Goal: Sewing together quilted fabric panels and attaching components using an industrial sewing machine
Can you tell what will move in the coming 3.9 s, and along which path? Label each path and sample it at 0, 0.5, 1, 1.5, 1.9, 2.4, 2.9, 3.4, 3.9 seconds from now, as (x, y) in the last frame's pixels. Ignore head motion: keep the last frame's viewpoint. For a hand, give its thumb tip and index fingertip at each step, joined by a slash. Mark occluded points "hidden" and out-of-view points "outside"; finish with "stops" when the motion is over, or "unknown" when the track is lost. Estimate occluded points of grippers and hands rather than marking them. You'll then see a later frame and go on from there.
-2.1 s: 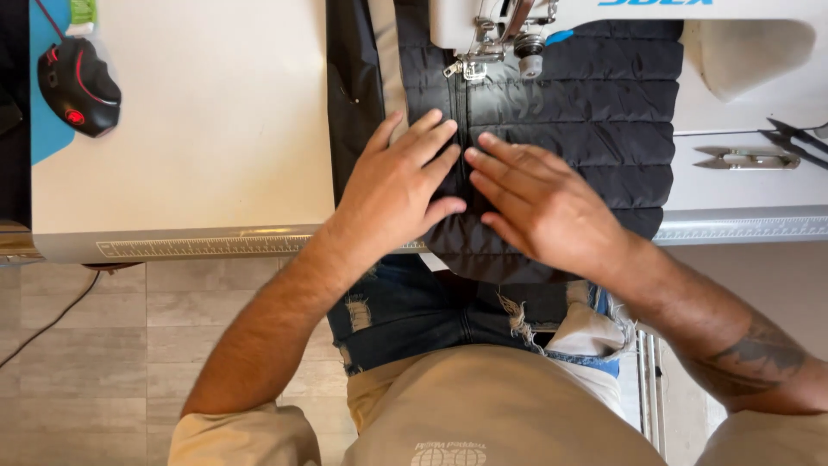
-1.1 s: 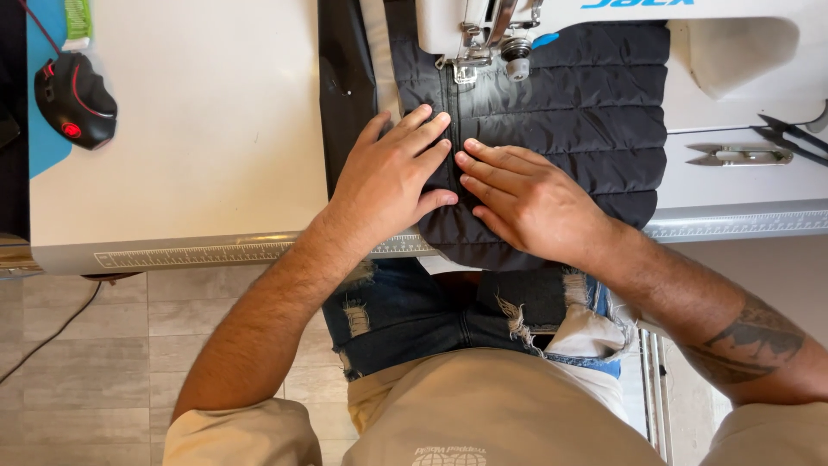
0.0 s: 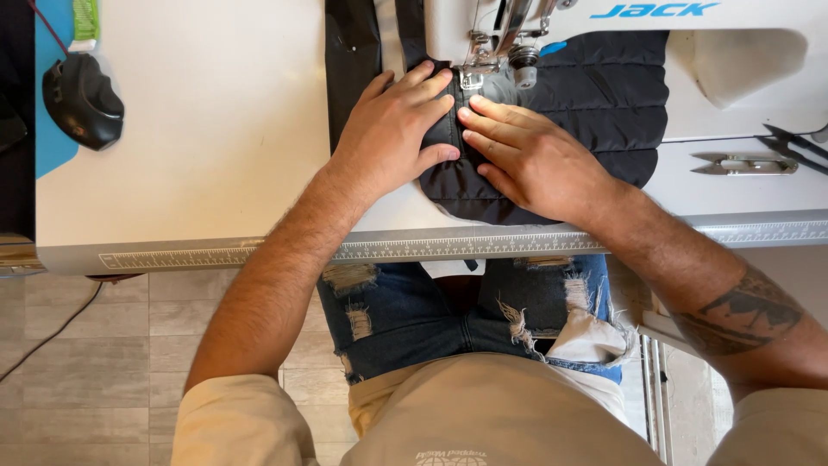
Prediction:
black quilted fabric panel with zipper and lining: (505, 110) (510, 117) (507, 102) (508, 88) (494, 98) (489, 97) stops
left hand: (454, 156)/(448, 103) (467, 211)/(461, 164) (461, 186)/(458, 141) (459, 156)/(455, 119) (459, 151)/(457, 117) (457, 142)/(456, 105) (455, 134)/(453, 96) stops
right hand: (479, 169)/(465, 131) (478, 207)/(471, 171) (479, 182)/(469, 146) (473, 169)/(467, 124) (504, 136)/(503, 112) (505, 129)/(512, 93) stops

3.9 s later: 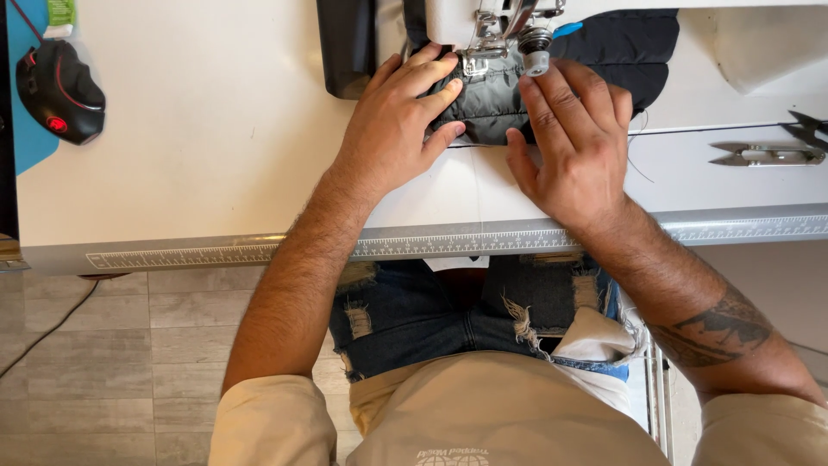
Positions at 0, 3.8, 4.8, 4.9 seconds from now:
black quilted fabric panel with zipper and lining: (494, 80) (285, 89) (292, 135) (291, 139)
silver thread snips: (770, 155) (770, 155) (601, 222) (571, 216)
left hand: (460, 126)/(459, 84) (364, 212)/(301, 160) (401, 176)/(393, 186) (401, 176)/(393, 187)
right hand: (511, 122)/(521, 81) outside (607, 232)/(592, 207) (527, 250)/(502, 230)

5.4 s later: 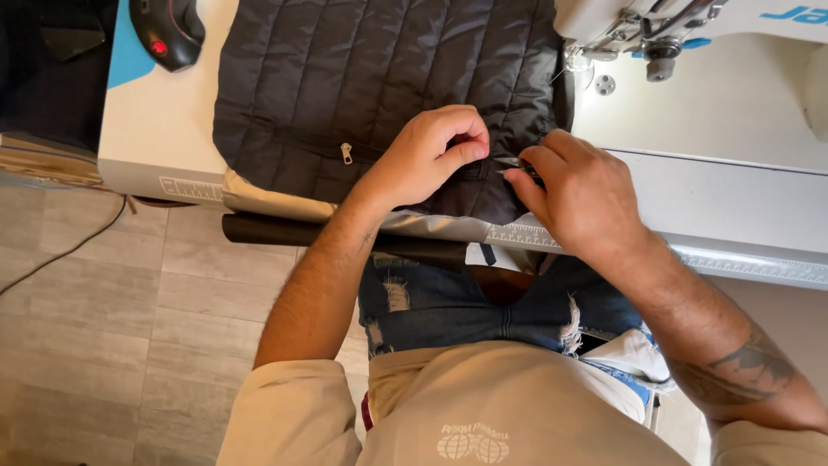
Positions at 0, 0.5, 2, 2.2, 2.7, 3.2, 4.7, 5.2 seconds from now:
black quilted fabric panel with zipper and lining: (386, 97) (383, 99) (390, 102) (409, 108) (405, 108) (422, 228) stops
silver thread snips: (517, 164) (494, 171) hidden (504, 168) (512, 157) (669, 157) (670, 186) (665, 191)
left hand: (491, 149)/(481, 152) (486, 146)/(478, 150) (443, 151)/(443, 149) (466, 169)/(471, 162) (457, 169)/(462, 167) (454, 122)/(495, 94) (442, 11)/(420, 30) outside
right hand: (513, 168)/(528, 160) (492, 168)/(512, 171) (561, 174)/(537, 199) (516, 160)/(512, 198) (523, 151)/(505, 187) (679, 164)/(654, 170) (668, 184)/(651, 171) (658, 187)/(639, 178)

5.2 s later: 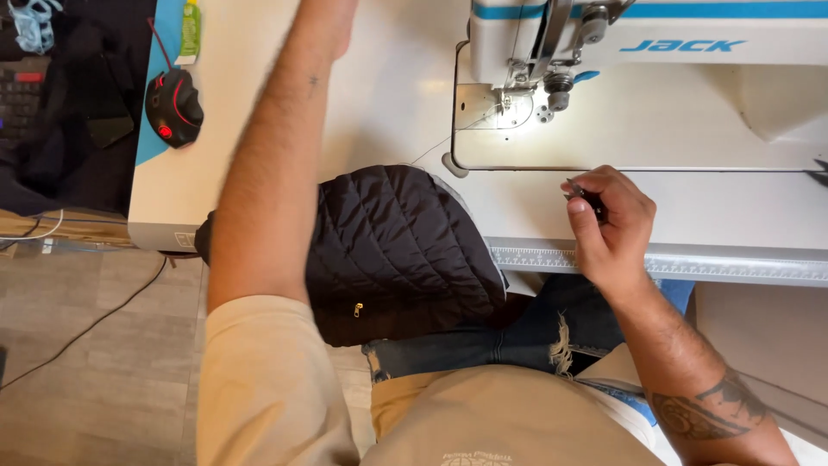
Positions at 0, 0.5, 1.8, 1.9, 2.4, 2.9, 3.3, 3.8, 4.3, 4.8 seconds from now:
black quilted fabric panel with zipper and lining: (382, 252) (382, 252) (353, 332) (346, 340) (381, 302) (367, 339) (352, 356) (381, 350) stops
silver thread snips: (585, 198) (580, 201) (551, 202) (588, 189) (652, 142) stops
left hand: outside (441, 34)/outside (371, 353)/(372, 370) (366, 365)/(364, 376) (376, 343)/(379, 335) (441, 390)/(445, 367) (462, 417)/(478, 368) (333, 318)/(341, 278) (377, 350)/(372, 302) (383, 340)/(386, 328)
right hand: (576, 195)/(566, 188) (566, 195)/(561, 187) (531, 206)/(534, 190) (561, 191)/(580, 181) (490, 282)/(489, 268) (427, 312)/(408, 279) (388, 323)/(374, 303) (437, 319)/(438, 315) (410, 340)/(398, 321) (381, 362)/(387, 355)

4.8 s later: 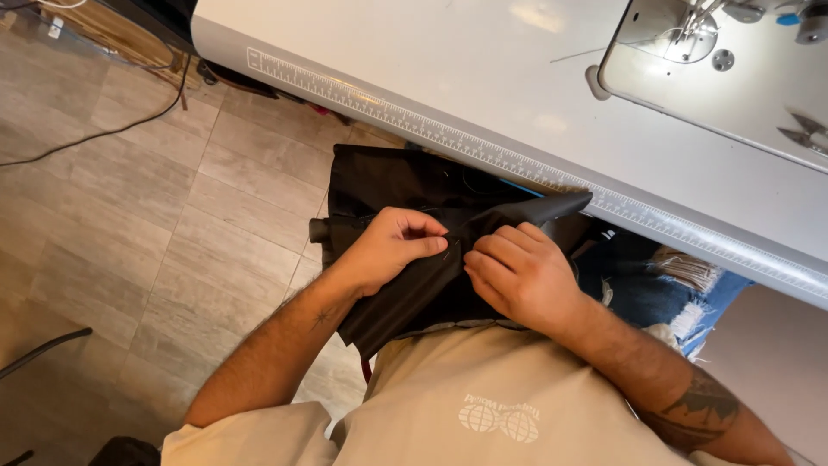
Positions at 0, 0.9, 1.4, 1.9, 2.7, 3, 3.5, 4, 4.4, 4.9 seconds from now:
black quilted fabric panel with zipper and lining: (440, 252) (441, 232) (469, 269) (458, 265) (439, 267) (458, 270) (471, 259) (467, 252) (465, 254) (391, 234)
left hand: (448, 246)/(454, 235) (438, 272)/(451, 259) (431, 185)/(431, 159) (425, 179)/(426, 142) (442, 249)/(437, 258) (444, 258)/(440, 265) (470, 307)/(464, 306) (456, 319)/(487, 287) (436, 329)/(463, 307) (259, 234)/(269, 189)
right hand: (466, 263)/(469, 259) (610, 290)/(604, 287) unknown

